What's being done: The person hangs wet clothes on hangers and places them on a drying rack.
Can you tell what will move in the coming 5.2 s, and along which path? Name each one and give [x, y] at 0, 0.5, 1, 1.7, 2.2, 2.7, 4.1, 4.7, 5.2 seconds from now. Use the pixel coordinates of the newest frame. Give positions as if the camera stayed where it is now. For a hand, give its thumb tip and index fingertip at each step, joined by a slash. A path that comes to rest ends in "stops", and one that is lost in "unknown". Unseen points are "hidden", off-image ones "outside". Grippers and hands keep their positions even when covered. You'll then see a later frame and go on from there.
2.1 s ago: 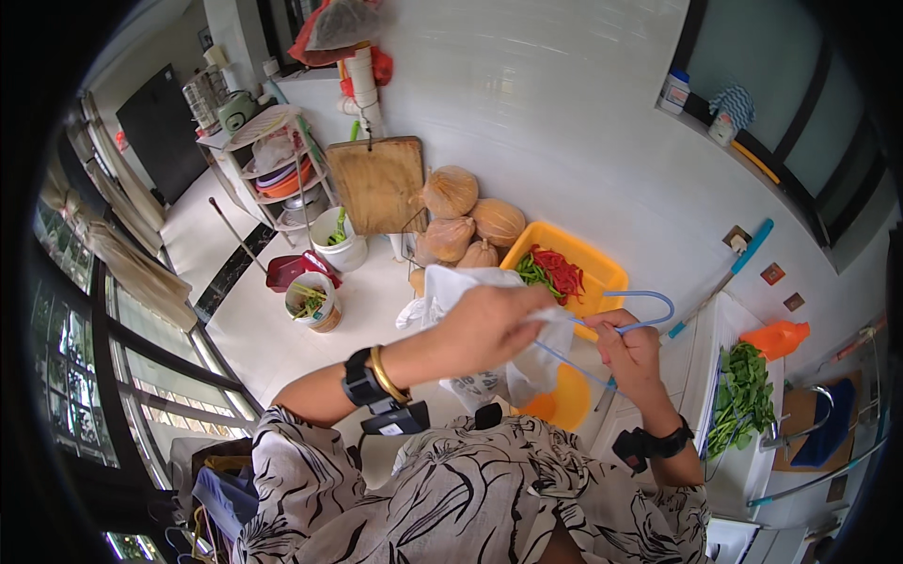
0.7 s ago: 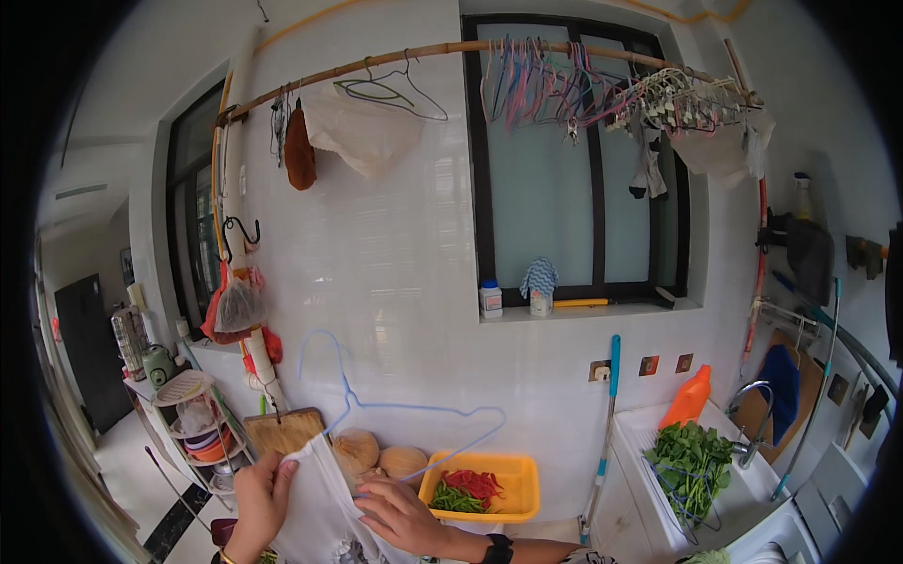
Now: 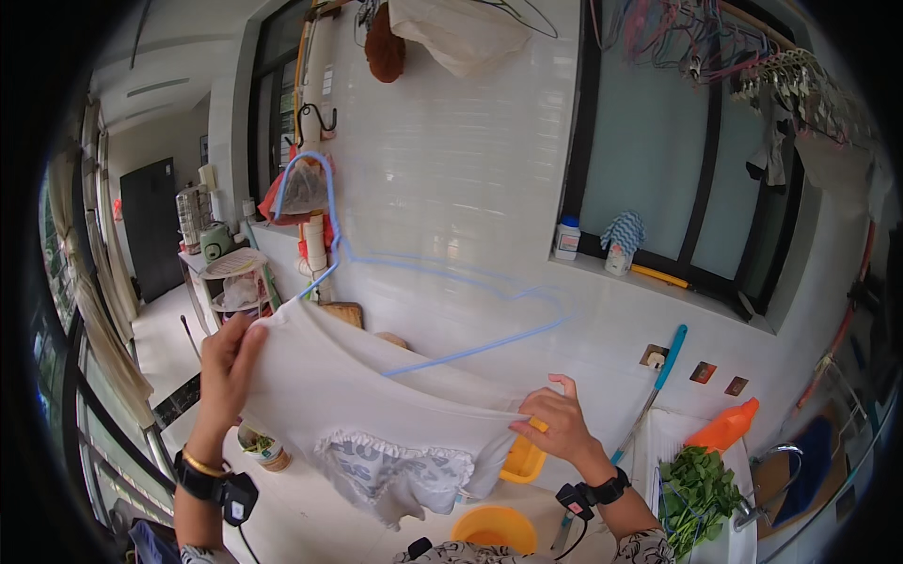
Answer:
white printed T-shirt: [381, 430] [419, 417] [362, 431] [370, 462] outside hidden hidden hidden hidden
light blue hanger: [388, 282] [361, 308] [314, 297] [287, 383] outside hidden hidden hidden hidden
metal clothespin: hidden hidden hidden hidden hidden hidden hidden [696, 77] [541, 160]
left hand: [261, 329]/[256, 346] [268, 346]/[256, 355] [246, 346]/[243, 358] [250, 448]/[250, 441] unknown
right hand: [504, 425]/[518, 414] [559, 351]/[573, 347] [486, 334]/[485, 325] [438, 351]/[435, 346] [228, 501]/[226, 502] unknown

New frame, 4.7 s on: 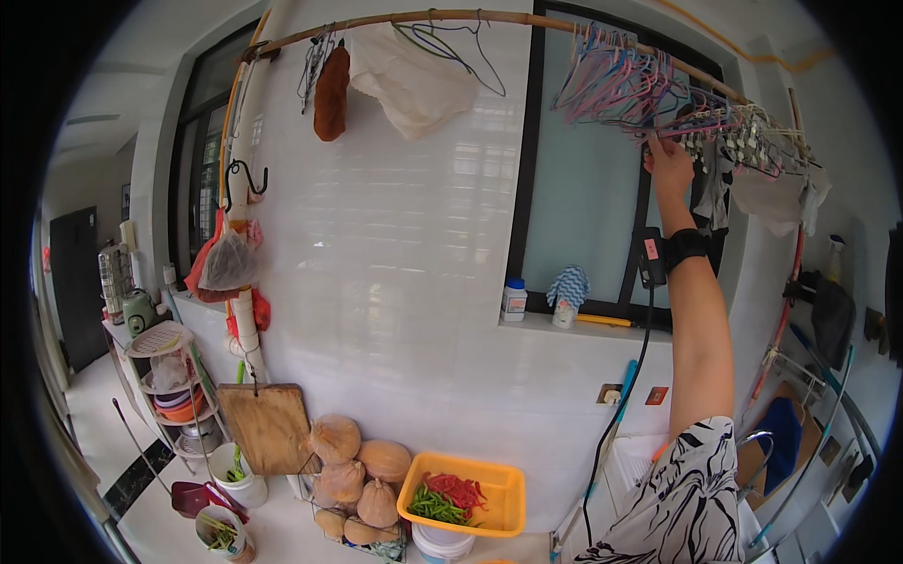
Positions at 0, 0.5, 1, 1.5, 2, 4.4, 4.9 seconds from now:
metal clothespin: [653, 137] [549, 277] outside hidden hidden hidden hidden

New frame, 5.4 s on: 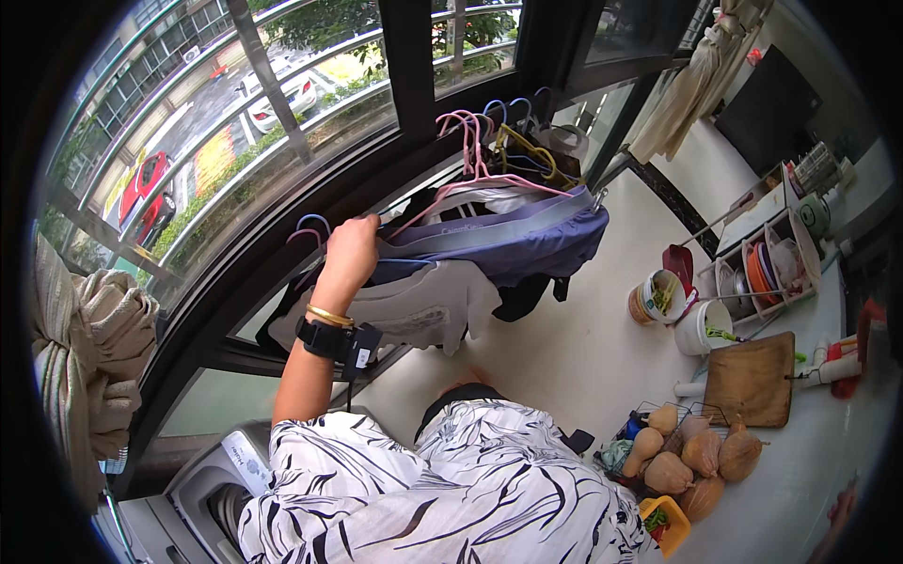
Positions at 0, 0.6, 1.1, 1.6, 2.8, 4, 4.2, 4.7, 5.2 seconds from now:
metal clothespin: hidden [441, 228] [402, 232] [396, 229] hidden hidden hidden hidden hidden
blue-purple underwear: [508, 240] [487, 250] [460, 255] [453, 257] hidden hidden hidden hidden hidden
left hand: [373, 236]/[373, 222] [396, 238]/[389, 233] [398, 241]/[392, 234] [399, 237]/[390, 226] [660, 520]/[660, 518] outside outside outside [729, 559]/[731, 562]

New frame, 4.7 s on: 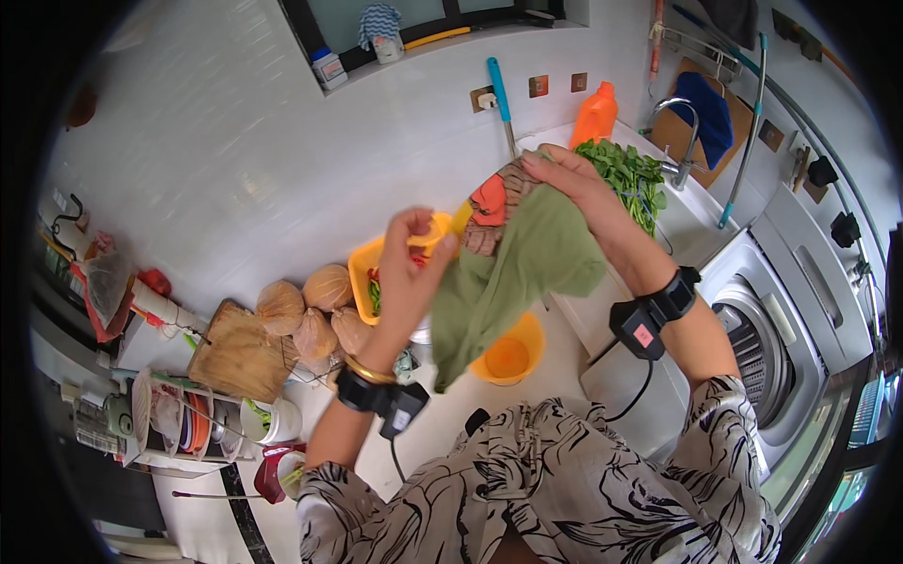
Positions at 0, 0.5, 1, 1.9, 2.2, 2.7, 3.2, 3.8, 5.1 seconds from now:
green NASA T-shirt: [515, 261] [434, 255] [347, 325] [452, 370] [433, 352] [445, 336] [456, 324] [468, 302] [327, 374]
purple hanger: [626, 205] [626, 205] [626, 205] [626, 205] [626, 205] [626, 205] [618, 207] [632, 155] [441, 293]
left hand: [449, 226]/[435, 215] [324, 267]/[322, 259] [287, 278]/[311, 268] [370, 333]/[385, 321] [386, 334]/[392, 326] [374, 332]/[386, 331] [386, 327]/[390, 325] [408, 304]/[419, 307] [291, 345]/[301, 335]
right hand: [536, 162]/[546, 181] [546, 138]/[558, 155] [518, 323]/[510, 305] [413, 349]/[396, 333] [587, 213]/[581, 208] [619, 246]/[622, 251] [634, 210]/[640, 216] [651, 174]/[654, 176] [459, 227]/[452, 247]

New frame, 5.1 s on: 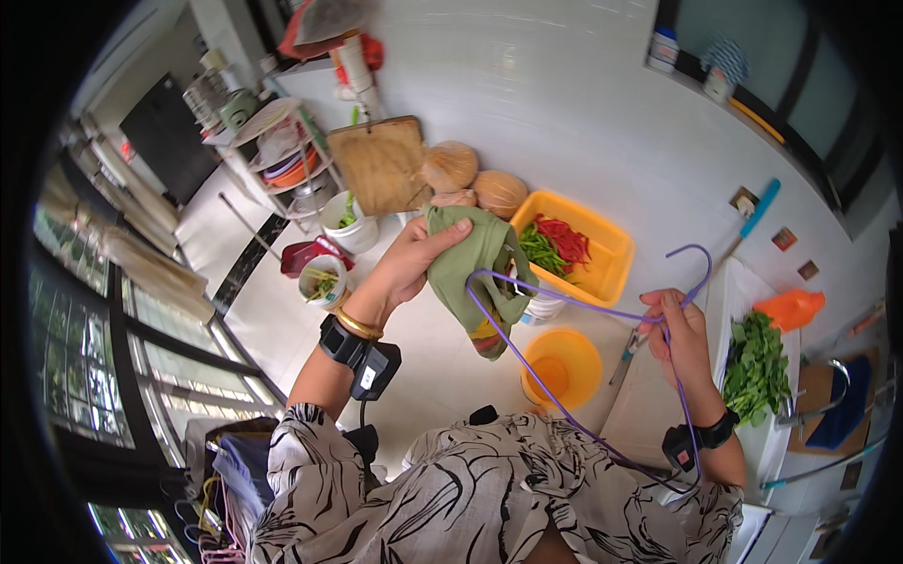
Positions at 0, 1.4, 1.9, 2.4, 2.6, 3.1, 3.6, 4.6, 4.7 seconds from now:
green NASA T-shirt: [477, 275] [345, 322] [340, 317] [317, 312] [302, 333] [334, 328] [328, 331] outside outside
purple hanger: [635, 338] [407, 242] [398, 227] [370, 122] [304, 141] [245, 219] [250, 228] outside outside
left hand: [468, 219]/[481, 220] [301, 273]/[312, 261] [303, 273]/[282, 250] [257, 239]/[240, 255] [219, 268]/[212, 287] [201, 354]/[197, 380] [204, 371]/[205, 394] outside outside
right hand: [668, 292]/[646, 297] [443, 212]/[433, 211] [413, 207]/[402, 207] [390, 326]/[380, 300] [409, 332]/[408, 315] [489, 251]/[505, 216] [406, 199]/[387, 149] [261, 511]/[263, 509] [272, 512]/[274, 508]

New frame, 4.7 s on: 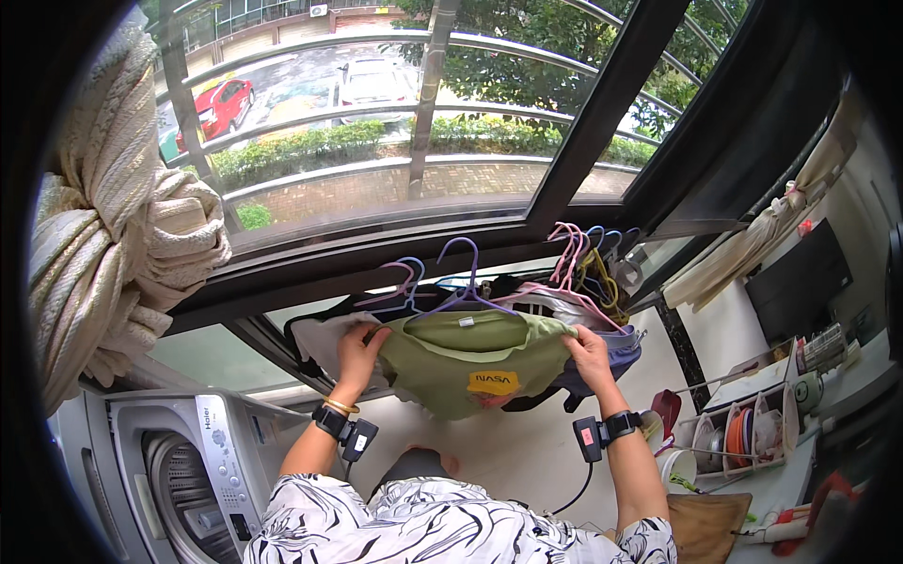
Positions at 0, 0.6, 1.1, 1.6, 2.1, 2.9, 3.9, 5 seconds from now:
green NASA T-shirt: [473, 360] [552, 352] [538, 356] [527, 346] [535, 346] [520, 340] [528, 347] [524, 347]
purple hanger: [471, 293] [579, 273] [570, 293] [549, 275] [552, 251] [529, 251] [552, 272] [555, 275]
left hand: [385, 328]/[379, 328] [488, 299]/[472, 297] [473, 308]/[464, 301] [459, 291]/[451, 291] [461, 288]/[456, 294] [453, 276]/[441, 284] [462, 300]/[448, 304] [457, 299]/[450, 290]
right hand: [564, 332]/[564, 335] [650, 329]/[644, 328] [649, 354]/[651, 344] unknown

